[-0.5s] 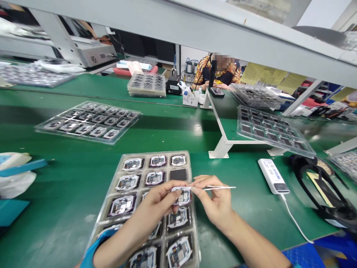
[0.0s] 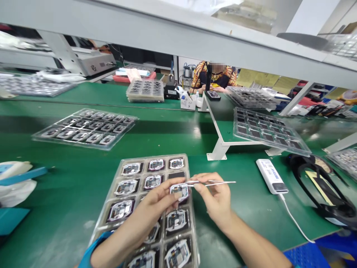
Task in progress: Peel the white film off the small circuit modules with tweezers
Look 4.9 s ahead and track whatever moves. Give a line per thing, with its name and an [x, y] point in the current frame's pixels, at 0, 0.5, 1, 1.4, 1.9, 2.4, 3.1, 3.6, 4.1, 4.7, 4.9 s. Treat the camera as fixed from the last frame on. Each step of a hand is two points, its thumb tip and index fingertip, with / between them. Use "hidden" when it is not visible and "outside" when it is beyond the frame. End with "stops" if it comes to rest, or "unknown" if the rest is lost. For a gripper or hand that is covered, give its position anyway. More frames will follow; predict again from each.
metal tweezers: [211, 182] [215, 180] [215, 181] [212, 182] [211, 186] [214, 190] [208, 183] [205, 197] [208, 191] stops
small white circuit module: [179, 191] [177, 178] stops
small white circuit module: hidden [178, 196] [178, 196] [178, 198] [178, 194] [183, 197] [182, 199] [177, 203] stops
left hand: [185, 194]/[186, 182] [178, 181]/[180, 174] [172, 194]/[171, 191] [172, 195]/[172, 192] [186, 192]/[187, 184] [193, 195]/[196, 188] [186, 186]/[192, 186] [185, 190]/[188, 189] [184, 190]/[187, 192] [185, 192]/[189, 192] [187, 195]/[190, 195]
right hand: [195, 185]/[198, 183] [199, 181]/[203, 180] [199, 182]/[202, 180] [198, 183]/[200, 181] [196, 188]/[199, 186] [197, 188]/[199, 189] [191, 186]/[195, 186] [189, 198]/[189, 200] [190, 195]/[193, 196] [191, 194]/[193, 194] [189, 196]/[190, 196]

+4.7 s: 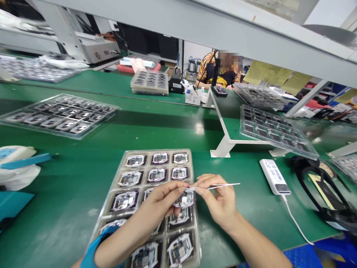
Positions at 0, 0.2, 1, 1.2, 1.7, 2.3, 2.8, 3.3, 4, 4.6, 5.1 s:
metal tweezers: [215, 186] [213, 187] [213, 186] [215, 185] [214, 189] [216, 180] [217, 176] [218, 177] [219, 180] [214, 186] [217, 195]
small white circuit module: [180, 215] [180, 215] [180, 215] [180, 215] [180, 215] [180, 215] [180, 215] [182, 216] [186, 191] [186, 197] [183, 201]
left hand: [190, 187]/[194, 187] [193, 190]/[194, 191] [191, 193]/[192, 188] [191, 192]/[191, 186] [191, 189]/[191, 188] [189, 189]/[188, 183] [180, 195]/[183, 183] [173, 211]/[172, 207] [193, 189]/[193, 179] [191, 185]/[195, 184] [190, 188]/[192, 189]
right hand: [197, 189]/[199, 190] [195, 191]/[196, 192] [194, 189]/[197, 189] [196, 188]/[199, 187] [194, 190]/[196, 191] [201, 181]/[205, 180] [204, 177]/[208, 175] [204, 178]/[208, 176] [203, 180]/[207, 179] [195, 190]/[200, 189] [194, 198]/[198, 199]

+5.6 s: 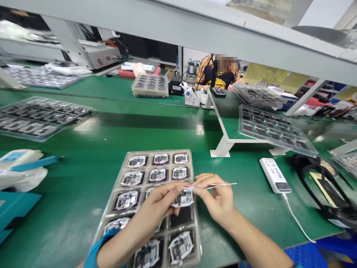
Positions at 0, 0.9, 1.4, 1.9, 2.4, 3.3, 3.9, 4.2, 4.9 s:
metal tweezers: [212, 186] [211, 188] [211, 190] [216, 177] [217, 178] [219, 177] [217, 180] [215, 181] [214, 196]
small white circuit module: [183, 197] [182, 195] [182, 195] [182, 201] [180, 213] stops
small white circuit module: [181, 246] [181, 246] [181, 246] [181, 246] [181, 246] [188, 192] [187, 193] [187, 192] [182, 198]
left hand: [189, 186]/[194, 188] [189, 187]/[191, 185] [190, 188]/[192, 185] [187, 209]/[186, 193] [179, 220]/[182, 209] [195, 189]/[195, 183] [194, 190]/[195, 184] [187, 183]/[190, 182] [189, 186]/[191, 188]
right hand: [194, 189]/[196, 190] [192, 189]/[193, 191] [192, 190]/[193, 194] [200, 179]/[204, 178] [199, 181]/[203, 179] [206, 178]/[209, 177] [202, 179]/[206, 181] [199, 182]/[202, 182] [194, 196]/[194, 198]

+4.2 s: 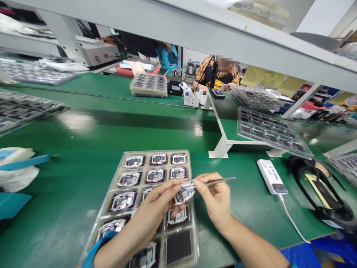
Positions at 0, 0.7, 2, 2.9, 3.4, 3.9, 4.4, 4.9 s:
metal tweezers: [214, 182] [213, 197] [213, 202] [214, 215] [211, 192] [210, 187] stops
small white circuit module: [185, 193] [180, 199] stops
left hand: [185, 184]/[188, 183] [187, 187]/[189, 189] [187, 186]/[188, 191] [185, 189]/[186, 191] [185, 192]/[190, 192] [189, 194]/[189, 190] stops
right hand: [197, 183]/[200, 183] [192, 197]/[193, 199] [190, 201]/[191, 204] [192, 211]/[185, 215] [191, 194]/[194, 196] [191, 190]/[193, 192] [190, 193]/[192, 196] [190, 192]/[192, 195]

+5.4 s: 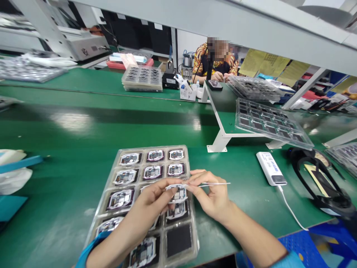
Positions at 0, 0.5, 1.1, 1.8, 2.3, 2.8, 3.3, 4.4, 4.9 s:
metal tweezers: [207, 184] [209, 181] [209, 175] [208, 180] [209, 181] [212, 176] [208, 177] [206, 185] [203, 178]
small white circuit module: [177, 194] [177, 191] [180, 238] [177, 241] stops
small white circuit module: [143, 252] [143, 252] [143, 256] [142, 261] [167, 195] [177, 192] [176, 191] [172, 196] [172, 194]
left hand: [184, 188]/[183, 185] [182, 187]/[184, 183] [175, 241]/[186, 225] [138, 258]/[136, 257] [176, 191]/[178, 185] [186, 188]/[186, 184] [177, 180]/[183, 181] [180, 182]/[183, 187] [180, 181]/[182, 186]
right hand: [187, 187]/[190, 189] [192, 183]/[195, 182] [195, 175]/[197, 175] [195, 182]/[197, 180] [198, 186]/[199, 183] [196, 177]/[201, 178] [194, 178]/[197, 177] [187, 188]/[189, 189] [187, 184]/[192, 181]

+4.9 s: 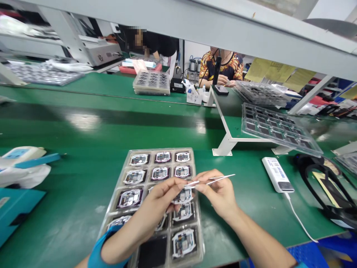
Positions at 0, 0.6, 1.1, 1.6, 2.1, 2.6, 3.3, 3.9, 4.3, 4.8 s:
metal tweezers: [211, 181] [213, 181] [214, 187] [213, 181] [212, 182] [213, 181] [217, 180] [213, 185] [216, 200] [213, 192]
small white circuit module: [182, 195] [185, 193] [185, 193] [178, 202] [152, 258] [152, 254] stops
small white circuit module: [161, 222] [161, 222] [161, 222] [161, 222] [161, 222] [155, 222] [185, 192] [182, 196] stops
left hand: [188, 182]/[190, 188] [191, 189]/[191, 187] [190, 185]/[189, 188] [183, 210]/[182, 194] [145, 259]/[160, 236] [155, 218]/[150, 217] [190, 187]/[189, 182] [189, 182]/[193, 180] [189, 186]/[192, 189] [190, 187]/[194, 187]
right hand: [196, 186]/[200, 183] [197, 184]/[200, 183] [195, 188]/[196, 189] [199, 184]/[203, 182] [198, 185]/[202, 183] [198, 185]/[201, 182] [200, 183]/[206, 180] [196, 190]/[200, 188] [193, 200]/[194, 202] [192, 195]/[195, 194]

